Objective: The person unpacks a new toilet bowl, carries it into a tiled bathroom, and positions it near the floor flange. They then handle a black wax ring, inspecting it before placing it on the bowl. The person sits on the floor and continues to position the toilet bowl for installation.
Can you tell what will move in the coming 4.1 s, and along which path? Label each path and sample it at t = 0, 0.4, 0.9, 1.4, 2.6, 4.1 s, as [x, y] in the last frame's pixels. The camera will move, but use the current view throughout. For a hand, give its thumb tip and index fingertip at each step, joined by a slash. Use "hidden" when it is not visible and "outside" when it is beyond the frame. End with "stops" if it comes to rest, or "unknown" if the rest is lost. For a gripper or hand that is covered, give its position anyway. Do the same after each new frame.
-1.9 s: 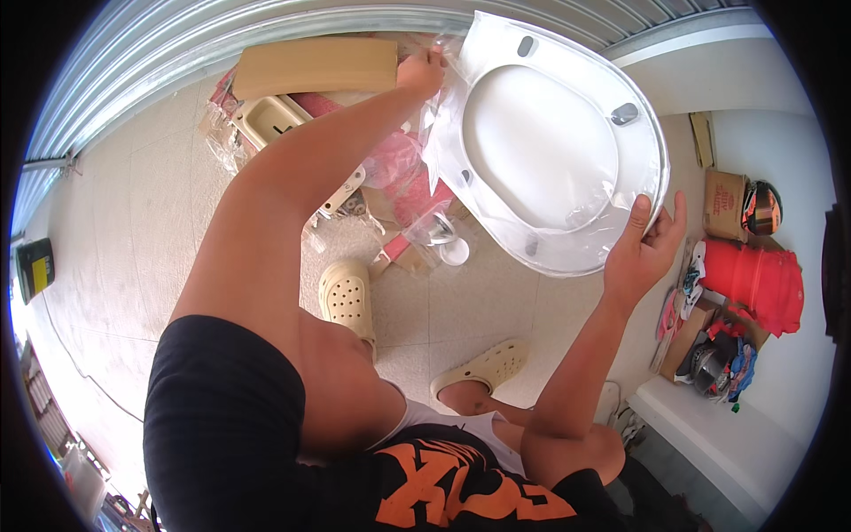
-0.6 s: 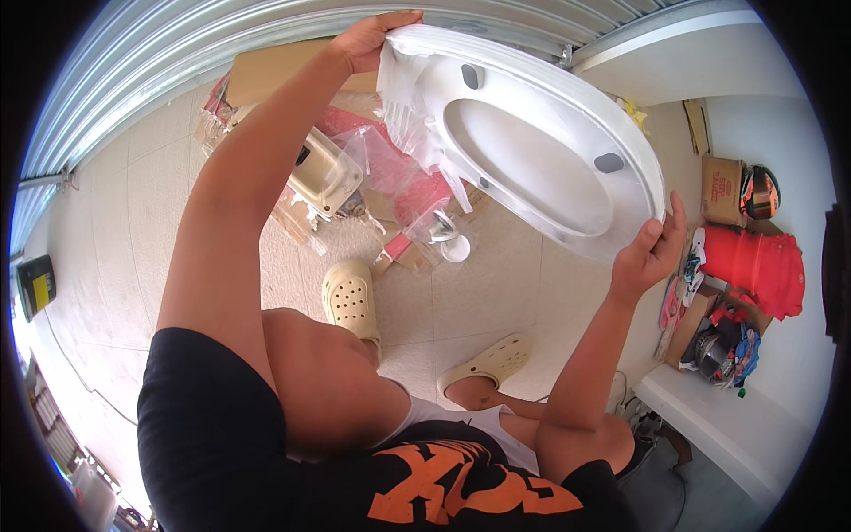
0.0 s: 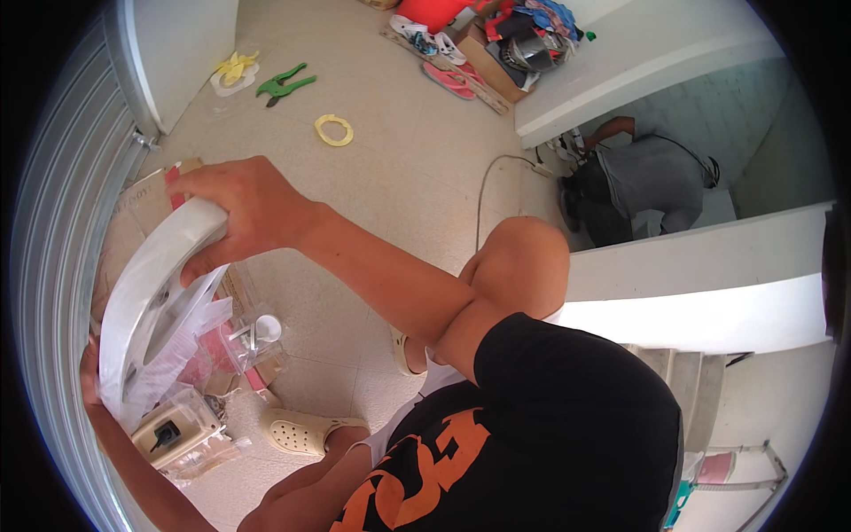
white toilet seat with lid: [157, 303] [149, 297] [148, 238] [161, 261] hidden hidden
left hand: [78, 331]/[93, 352] [59, 303]/[72, 320] [64, 290]/[53, 281] [104, 296]/[80, 280] [643, 34]/[624, 40] [668, 123]/[655, 114]
right hand: [189, 283]/[177, 195] [178, 271]/[176, 201] [183, 157]/[199, 139] [172, 185]/[191, 183] unknown

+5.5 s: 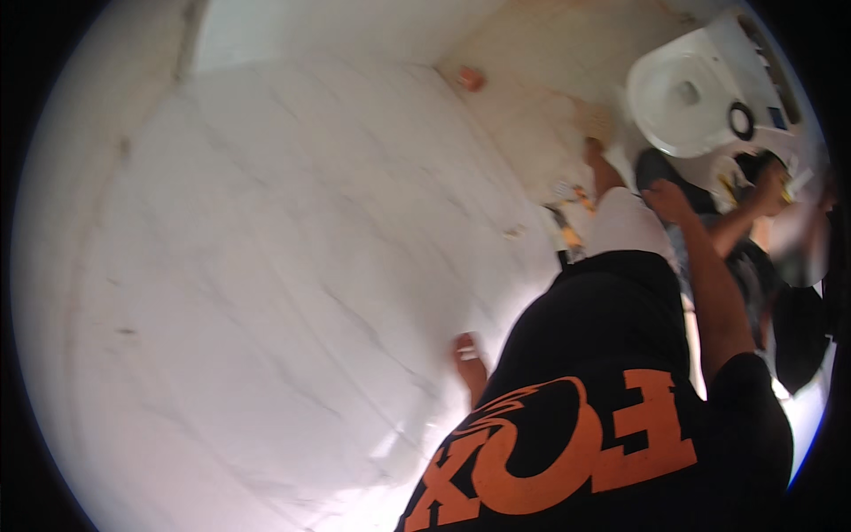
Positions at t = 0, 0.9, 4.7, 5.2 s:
left hand: [458, 346]/[458, 345] outside unknown
right hand: [644, 196]/[652, 191] [632, 92]/[621, 106] unknown

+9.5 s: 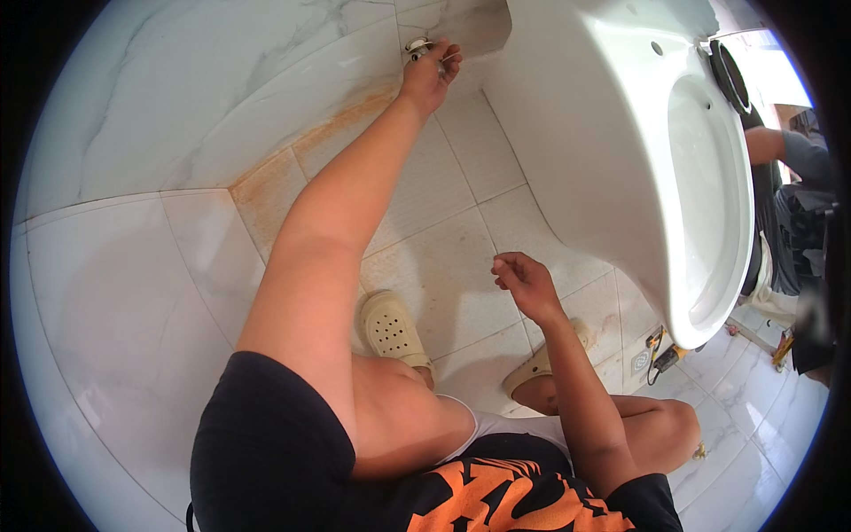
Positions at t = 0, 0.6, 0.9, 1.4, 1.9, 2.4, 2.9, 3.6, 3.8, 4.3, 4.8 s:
left hand: [444, 36]/[444, 44] [451, 50]/[440, 53] [443, 54]/[439, 54] [435, 58]/[432, 61] [454, 53]/[426, 63] [428, 55]/[423, 69] [437, 39]/[434, 52] [430, 59]/[431, 58] [428, 58]/[430, 57] [437, 56]/[427, 62] [392, 53]/[414, 73]
right hand: [497, 263]/[494, 262] [499, 266]/[496, 266] [502, 267]/[499, 265] [499, 267]/[496, 264] [495, 257]/[492, 254] [481, 257]/[480, 256] [484, 267]/[484, 268] [491, 262]/[491, 261] [492, 262]/[492, 261] [491, 260]/[491, 258] [489, 241]/[482, 240]

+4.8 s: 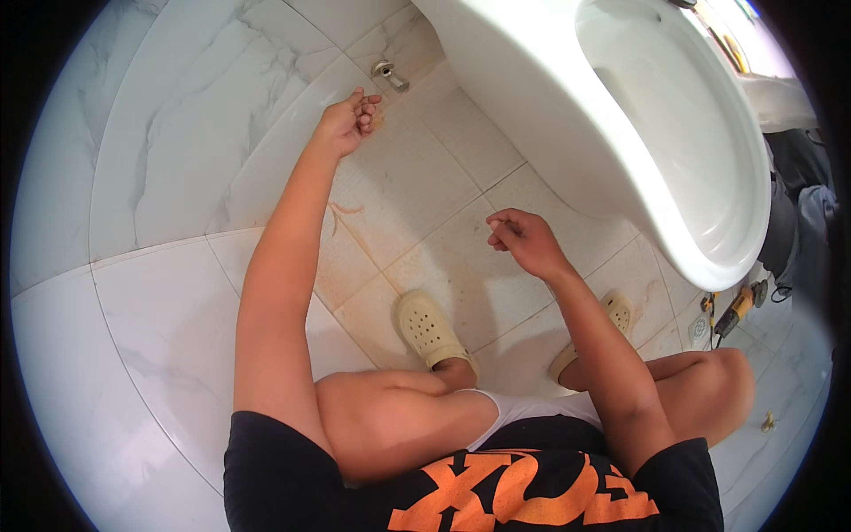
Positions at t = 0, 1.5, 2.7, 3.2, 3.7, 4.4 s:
left hand: [362, 82]/[389, 92] [526, 202]/[520, 155] [474, 78]/[494, 79] [544, 85]/[554, 80] [578, 104]/[572, 88] [602, 136]/[589, 99]
right hand: [493, 224]/[490, 225] [484, 155]/[457, 158] [660, 203]/[658, 174] [624, 208]/[646, 153] [623, 208]/[641, 153] [645, 167]/[657, 114]

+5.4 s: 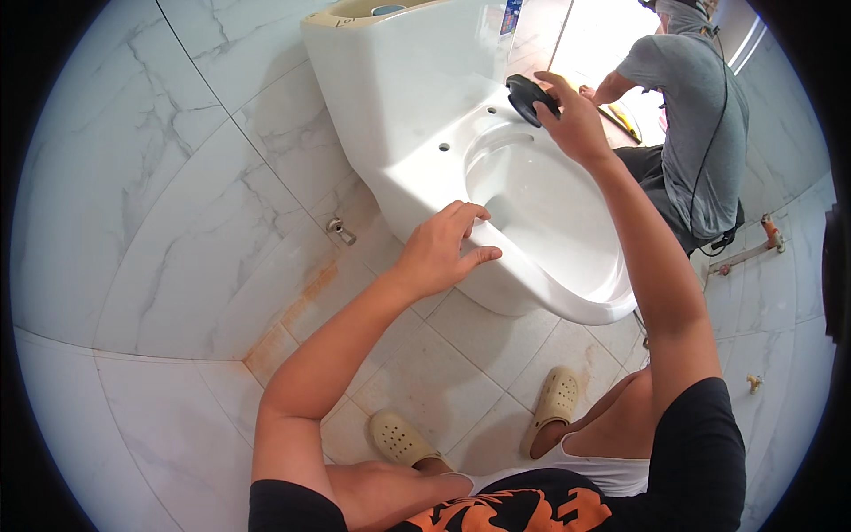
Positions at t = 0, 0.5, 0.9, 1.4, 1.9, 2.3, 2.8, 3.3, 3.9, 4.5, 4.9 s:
black wax ring: [531, 101] [549, 245] [526, 230] [546, 330] [567, 342] [501, 259] [486, 241] [487, 243] stops
left hand: [499, 254]/[483, 219] [519, 262]/[508, 250] [520, 249]/[518, 246] [520, 365]/[509, 349] [531, 400]/[507, 386] [472, 257]/[479, 249] [449, 231]/[456, 231] [449, 233]/[458, 234] [463, 245]/[465, 245] [453, 243]/[478, 246] [450, 240]/[472, 243]
right hand: [540, 106]/[536, 78] [564, 229]/[559, 185] [571, 222]/[551, 191] [606, 203]/[576, 194] [575, 225]/[571, 225] [558, 231]/[552, 238] [541, 230]/[536, 230] [540, 230]/[533, 231] [527, 249]/[524, 229] [518, 268]/[513, 237] [518, 267]/[510, 237]

